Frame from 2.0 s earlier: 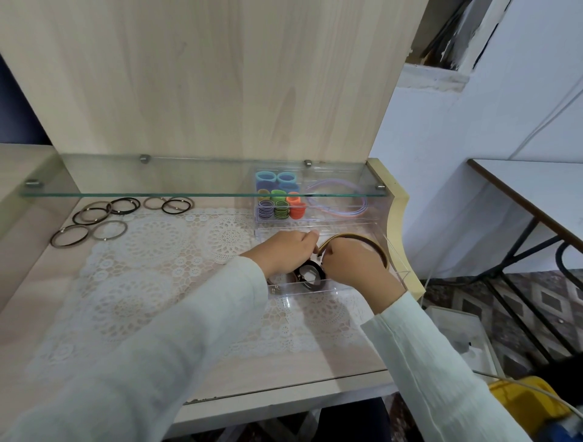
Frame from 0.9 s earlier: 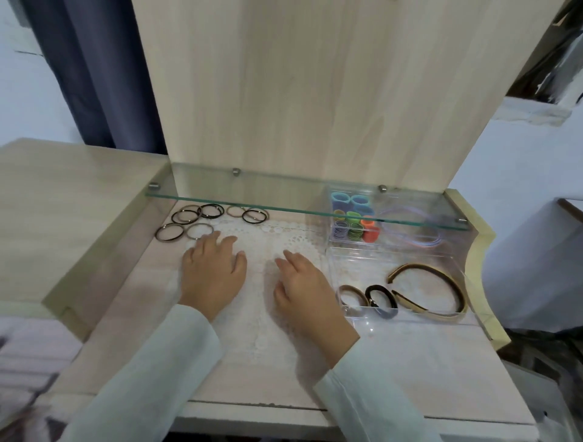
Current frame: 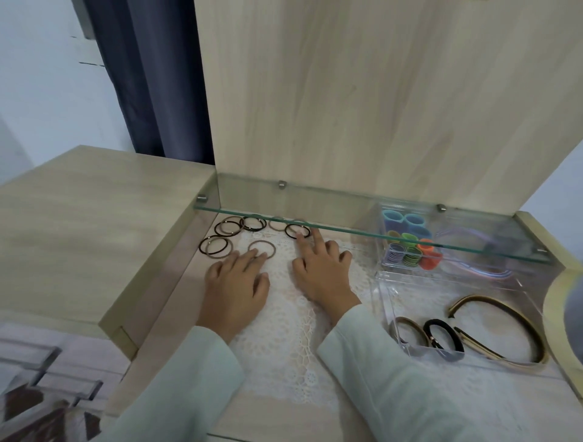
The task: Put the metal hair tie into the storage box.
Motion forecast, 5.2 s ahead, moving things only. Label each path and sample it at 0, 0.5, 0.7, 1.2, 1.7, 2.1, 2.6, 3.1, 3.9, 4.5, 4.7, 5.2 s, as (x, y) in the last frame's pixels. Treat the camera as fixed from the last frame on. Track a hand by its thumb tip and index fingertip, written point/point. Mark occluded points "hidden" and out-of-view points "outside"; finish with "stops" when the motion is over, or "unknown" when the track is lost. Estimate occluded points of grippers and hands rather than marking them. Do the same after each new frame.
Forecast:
brown hair tie with metal clasp: (261, 249) (277, 257) (275, 260) (271, 266) stops
brown hair tie with metal clasp: (219, 248) (219, 248) (219, 248) (223, 247) (224, 249) (222, 250) (267, 257) (273, 266) stops
brown hair tie with metal clasp: (300, 227) (300, 227) (300, 227) (300, 227) (300, 227) (300, 227) (300, 227) (300, 227) (300, 227) (302, 242) (295, 244) (268, 262)
black hair tie with metal clasp: (297, 231) (297, 231) (297, 231) (299, 232) (310, 234) (318, 239) stops
left hand: (262, 275)/(262, 259) (259, 275)/(256, 258) (247, 271)/(226, 251) (243, 276)/(233, 260) (235, 269)/(217, 256) (215, 262)/(226, 248) (251, 267)/(261, 260) (252, 273)/(264, 270) (248, 270)/(253, 256) stops
right hand: (299, 257)/(301, 232) (291, 265)/(277, 253) (289, 267)/(277, 261) (302, 254)/(302, 233) (311, 254)/(311, 240) (310, 254)/(311, 240) (310, 255)/(311, 241) (310, 256)/(312, 242) (309, 245)/(312, 225) (309, 251)/(309, 249) (300, 254)/(300, 253) (279, 270)/(278, 270)

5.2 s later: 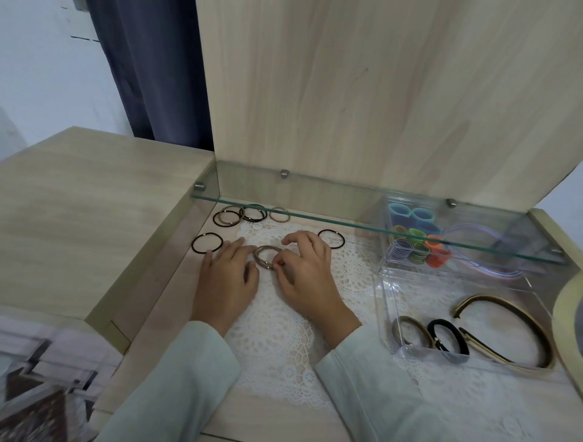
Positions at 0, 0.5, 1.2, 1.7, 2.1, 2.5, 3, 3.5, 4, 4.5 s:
brown hair tie with metal clasp: (280, 215) (280, 215) (289, 237) (292, 242) (295, 246) (298, 245) (268, 256) stops
left hand: (250, 265)/(251, 250) (250, 262)/(247, 244) (253, 261)/(249, 244) (251, 261)/(247, 241) (250, 260)/(248, 241) (251, 261)/(247, 242) (252, 263)/(247, 246) (248, 261)/(246, 244) (244, 253)/(246, 239) (223, 229)/(226, 226)
right hand: (279, 264)/(278, 263) (292, 233)/(289, 211) (300, 240)/(300, 235) (311, 238)/(308, 237) (312, 238)/(308, 239) (306, 239)/(301, 238) (274, 265)/(272, 261) (299, 256)/(290, 248) (303, 253)/(313, 232) (303, 253)/(312, 234)

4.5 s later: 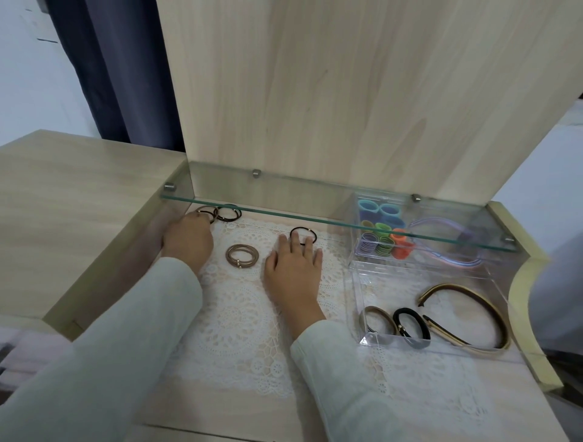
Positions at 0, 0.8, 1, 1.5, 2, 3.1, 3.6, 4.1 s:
brown hair tie with metal clasp: (241, 256) (241, 256) (241, 256) (241, 256) (242, 257) (277, 260) (299, 250) (289, 253)
brown hair tie with metal clasp: (241, 256) (241, 256) (241, 256) (241, 256) (243, 257) (277, 260) (299, 250) (289, 253)
brown hair tie with metal clasp: (241, 255) (241, 255) (241, 255) (241, 255) (243, 256) (277, 260) (299, 250) (289, 253)
brown hair tie with metal clasp: (241, 254) (241, 254) (241, 254) (241, 254) (242, 256) (277, 260) (299, 250) (289, 253)
brown hair tie with metal clasp: (206, 214) (233, 234) (236, 248) (245, 254) (242, 255) (277, 260) (299, 250) (289, 253)
left hand: (197, 229)/(200, 227) (225, 247)/(229, 244) (225, 258)/(232, 256) (228, 263)/(237, 256) (210, 260)/(217, 242) (216, 262)/(223, 239) (280, 252)/(293, 248) (281, 249)/(299, 250)
right hand: (275, 250)/(285, 231) (275, 251)/(285, 231) (275, 251)/(285, 231) (274, 251)/(285, 230) (259, 267)/(249, 260) (282, 270)/(280, 268) (300, 258)/(297, 261) (291, 261)/(287, 265)

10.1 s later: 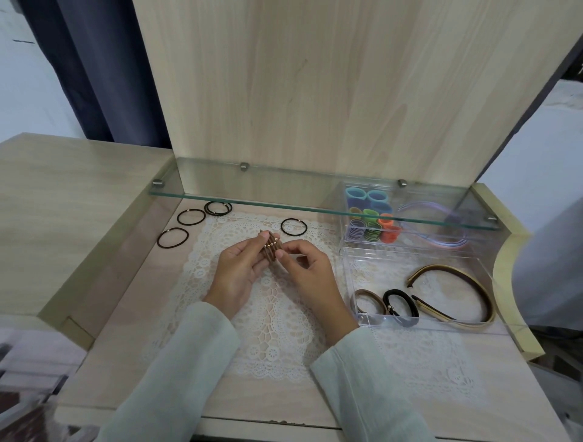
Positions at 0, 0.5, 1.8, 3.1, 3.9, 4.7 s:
brown hair tie with metal clasp: (271, 247) (270, 248) (270, 248) (272, 242) (314, 253) (367, 266)
brown hair tie with metal clasp: (271, 247) (270, 248) (270, 248) (272, 242) (314, 253) (367, 266)
brown hair tie with metal clasp: (271, 247) (270, 248) (270, 248) (272, 242) (314, 253) (367, 266)
brown hair tie with metal clasp: (271, 247) (270, 248) (270, 248) (272, 242) (314, 253) (367, 266)
brown hair tie with metal clasp: (271, 247) (270, 248) (270, 248) (272, 242) (314, 253) (367, 266)
left hand: (266, 235)/(276, 236) (267, 237)/(276, 236) (266, 233)/(276, 233) (267, 230)/(278, 233) (303, 249)/(293, 246) (361, 258)/(356, 255)
right hand: (277, 252)/(275, 250) (280, 251)/(278, 245) (282, 256)/(276, 247) (271, 259)/(270, 246) (331, 271)/(325, 259) (383, 276)/(372, 273)

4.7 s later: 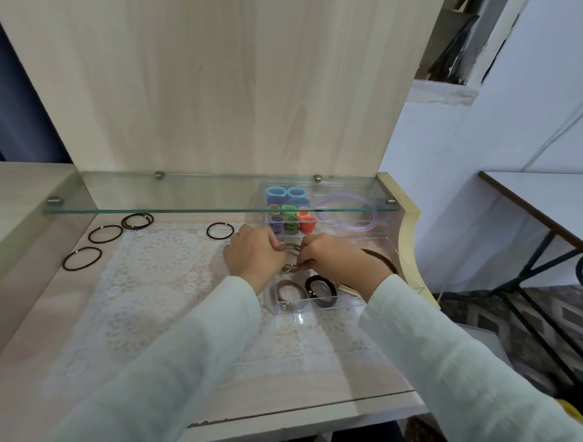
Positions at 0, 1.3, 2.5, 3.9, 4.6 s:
left hand: (283, 250)/(277, 249) (268, 252)/(274, 255) (281, 266)/(284, 269) (268, 253)/(275, 253) (275, 259)/(278, 267)
right hand: (305, 264)/(296, 264) (288, 263)/(293, 256) (294, 261)/(295, 258) (306, 253)/(301, 260) (302, 276)/(296, 249)

